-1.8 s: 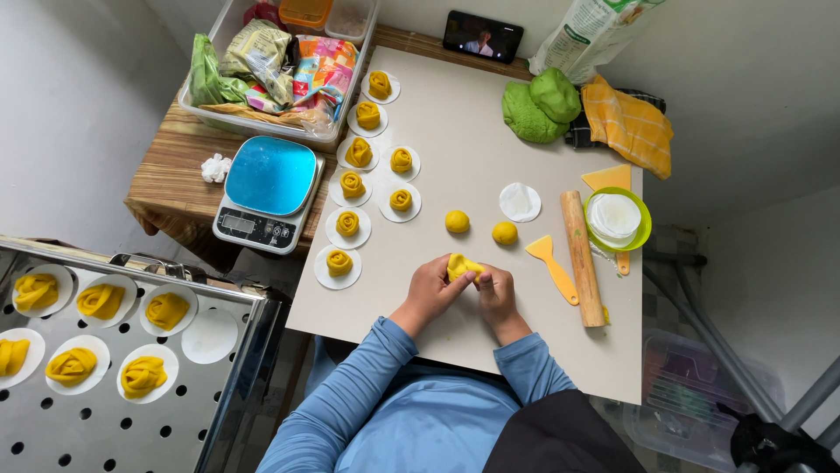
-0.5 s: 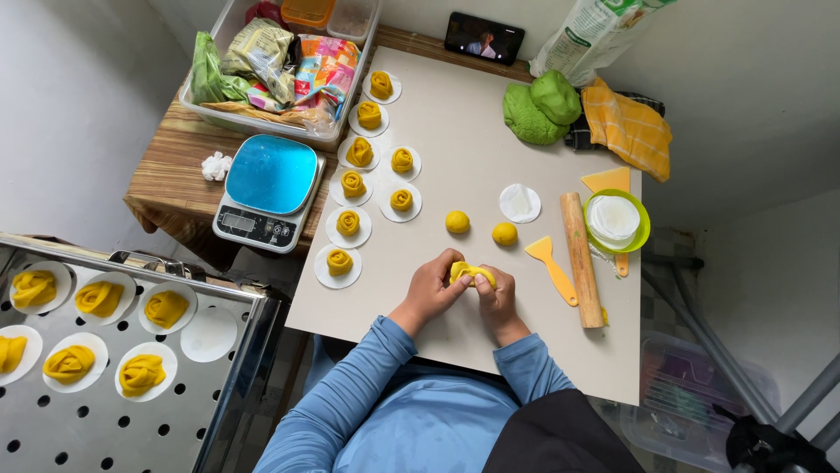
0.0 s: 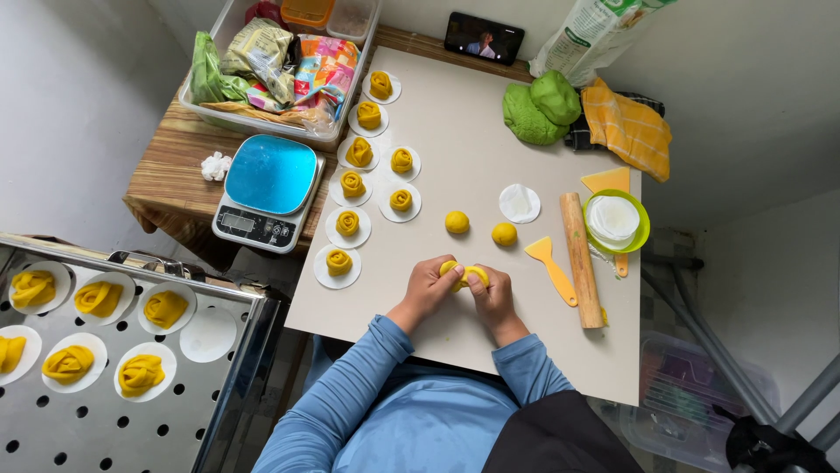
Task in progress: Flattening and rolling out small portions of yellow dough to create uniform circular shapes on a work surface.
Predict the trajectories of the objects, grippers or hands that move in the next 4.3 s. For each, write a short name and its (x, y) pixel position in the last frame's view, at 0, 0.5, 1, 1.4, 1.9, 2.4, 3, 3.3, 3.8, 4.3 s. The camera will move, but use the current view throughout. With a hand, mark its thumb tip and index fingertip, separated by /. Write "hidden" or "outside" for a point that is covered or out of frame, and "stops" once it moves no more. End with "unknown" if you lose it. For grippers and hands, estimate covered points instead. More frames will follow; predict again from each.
left hand: (459, 266)/(457, 277) (470, 274)/(462, 272) (473, 275)/(469, 247) (444, 254)/(451, 268) (470, 316)/(464, 247) (422, 274)/(419, 220) (420, 279)/(405, 222) (413, 273)/(403, 221) (420, 257)/(413, 221) (424, 252)/(416, 220)
right hand: (472, 272)/(472, 289) (475, 271)/(475, 276) (478, 258)/(474, 283) (457, 289)/(477, 266) (451, 264)/(454, 244) (493, 339)/(505, 351) (432, 264)/(448, 212) (434, 269)/(442, 238) (481, 321)/(486, 317) (460, 224)/(485, 193)

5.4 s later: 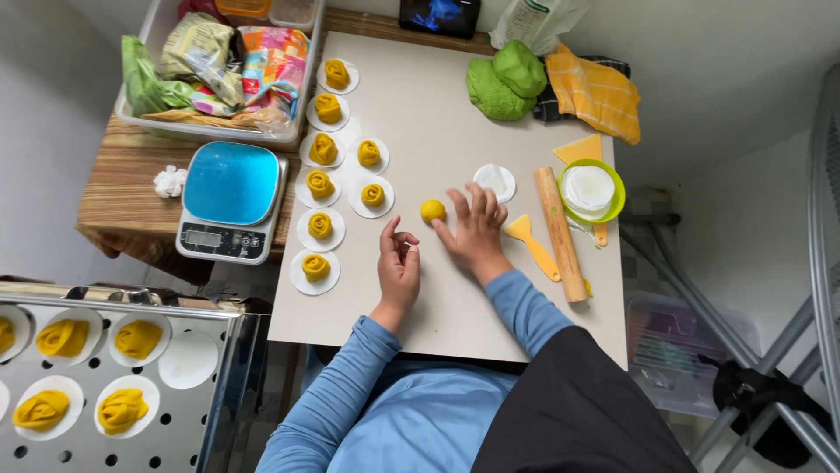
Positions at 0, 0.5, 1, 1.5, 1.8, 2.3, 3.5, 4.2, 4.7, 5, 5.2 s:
large yellow dough piece: hidden hidden hidden hidden (465, 312) hidden (444, 254) (465, 317) (471, 309) (475, 304) (474, 299)
left hand: (410, 250)/(396, 219) (411, 251)/(395, 219) (414, 250)/(400, 218) (408, 251)/(381, 218) (410, 248)/(387, 216) (406, 246)/(380, 216) (404, 246)/(378, 217) (407, 244)/(383, 215) (400, 245)/(370, 218) (397, 243)/(375, 216) (396, 242)/(376, 215)
right hand: (434, 223)/(450, 193) (434, 297)/(444, 253) (432, 276)/(444, 239) (414, 246)/(429, 198) (451, 330)/(448, 321) (406, 238)/(418, 212) (409, 203)/(428, 165) (447, 336)/(456, 289) (401, 235)/(425, 183) (444, 349)/(455, 296) (448, 332)/(453, 289)

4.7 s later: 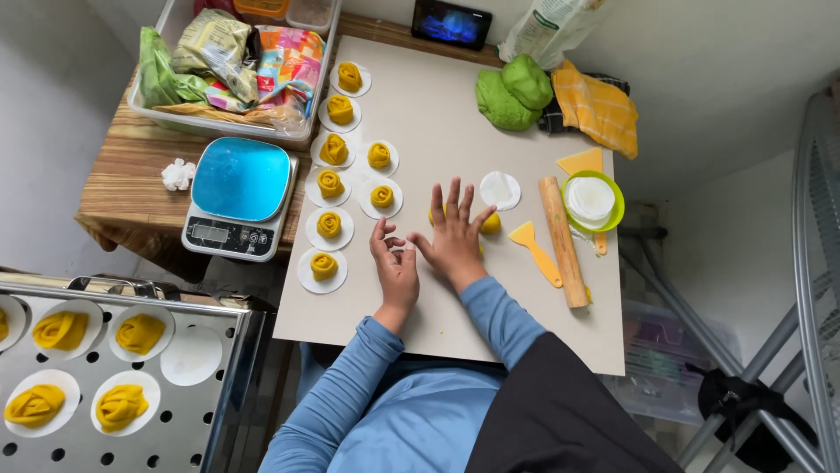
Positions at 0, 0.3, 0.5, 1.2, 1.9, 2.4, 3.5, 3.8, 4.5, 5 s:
large yellow dough piece: (476, 313) (480, 308) (479, 302) (455, 283) (444, 287) (431, 280) (446, 273) (440, 268) (449, 264) (452, 267)
left hand: (408, 246)/(380, 219) (405, 245)/(385, 218) (405, 244)/(386, 216) (404, 245)/(388, 218) (469, 296)/(465, 251) (451, 284)/(428, 262) (450, 265)/(445, 277) (436, 258)/(440, 270) (443, 254)/(443, 271) (448, 256)/(449, 271)
right hand: (408, 237)/(435, 187) (448, 351)/(460, 300) (452, 335)/(459, 293) (432, 291)/(445, 250) (453, 258)/(434, 260) (448, 275)/(437, 299) (461, 265)/(452, 286) (444, 281)/(447, 282) (452, 264)/(453, 280) (449, 276)/(452, 277)

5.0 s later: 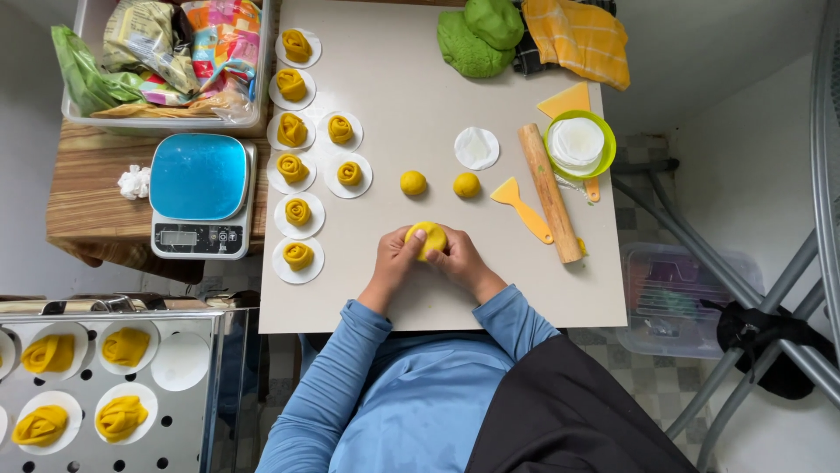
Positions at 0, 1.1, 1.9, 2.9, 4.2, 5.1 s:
large yellow dough piece: (427, 239) (397, 229) (405, 226) (423, 229) (432, 240) (444, 228)
small yellow dough ball: (413, 184) (413, 184) (433, 99) stops
small yellow dough ball: (466, 185) (457, 178) hidden (464, 106) stops
round white paper liners: (476, 147) (476, 147) (476, 147) (500, 143) (572, 141) (572, 141)
wooden rolling pin: (550, 193) (550, 193) (550, 193) hidden (547, 195) (490, 186)
left hand: (421, 228)/(426, 243) (385, 217)/(399, 231) (401, 218)/(410, 224) (434, 235)/(424, 215) (503, 311)/(504, 302) (455, 245)/(443, 199)
right hand: (421, 251)/(428, 250) (442, 175)/(447, 170) (422, 109)/(446, 76) (496, 138)/(496, 111) (525, 163)/(534, 164) (499, 209)/(499, 197)

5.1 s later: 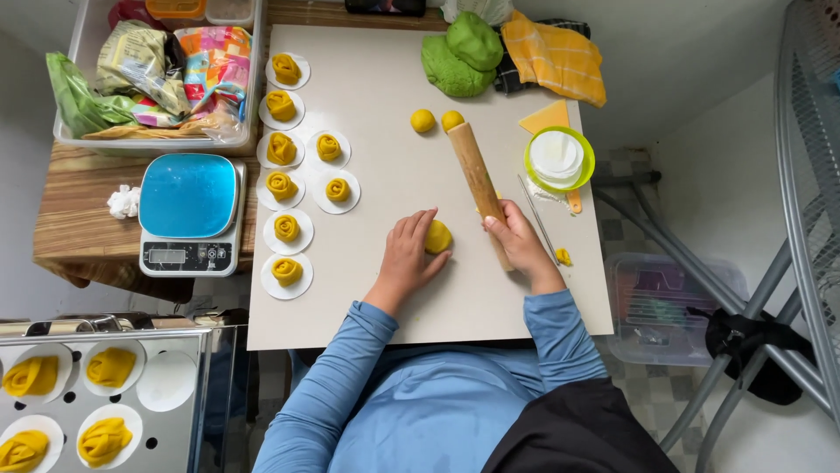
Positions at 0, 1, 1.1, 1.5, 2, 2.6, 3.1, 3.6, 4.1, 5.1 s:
large yellow dough piece: (436, 236) (431, 230) (431, 230) (431, 228) (431, 230) (433, 212) (433, 227) stops
wooden rolling pin: (480, 196) (428, 228) (427, 224) (425, 230) (432, 247) (426, 204) (431, 230) (435, 240) (429, 204) (435, 239)
left hand: (446, 253)/(434, 208) (410, 185)/(389, 150) (411, 181)/(394, 147) (403, 194)/(384, 166) (416, 229)/(396, 200) (411, 159)/(382, 131) (419, 209)/(389, 178) (425, 225)/(397, 189) (413, 160)/(376, 126) (410, 227)/(399, 188)
right hand: (489, 217)/(488, 205) (438, 240)/(443, 208) (439, 208)/(448, 185) (436, 211)/(443, 183) (444, 253)/(457, 215) (430, 163)/(445, 122) (437, 213)/(446, 179) (440, 238)/(455, 198) (429, 165)/(448, 126) (437, 248)/(451, 210)

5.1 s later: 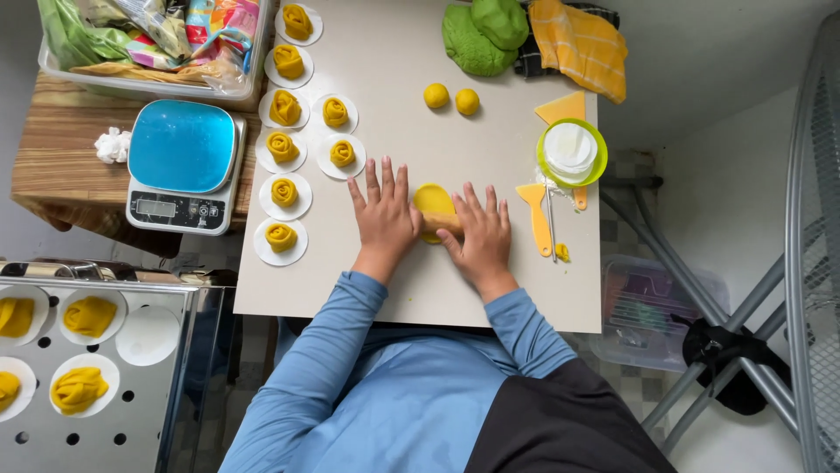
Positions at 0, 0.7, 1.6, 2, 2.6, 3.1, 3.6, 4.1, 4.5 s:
wooden rolling pin: (434, 222) (520, 197) (504, 192) (489, 194) stops
left hand: (411, 207)/(404, 166) (435, 214)/(434, 168) (432, 238)/(416, 193) (440, 229)/(422, 187) (417, 208)/(403, 174) (435, 249)/(409, 200) (438, 248)/(412, 197) (454, 253)/(437, 206) (471, 253)/(453, 206)
right hand: (436, 232)/(455, 194) (510, 238)/(511, 220) (497, 231)/(501, 218) (488, 232)/(497, 217) stops

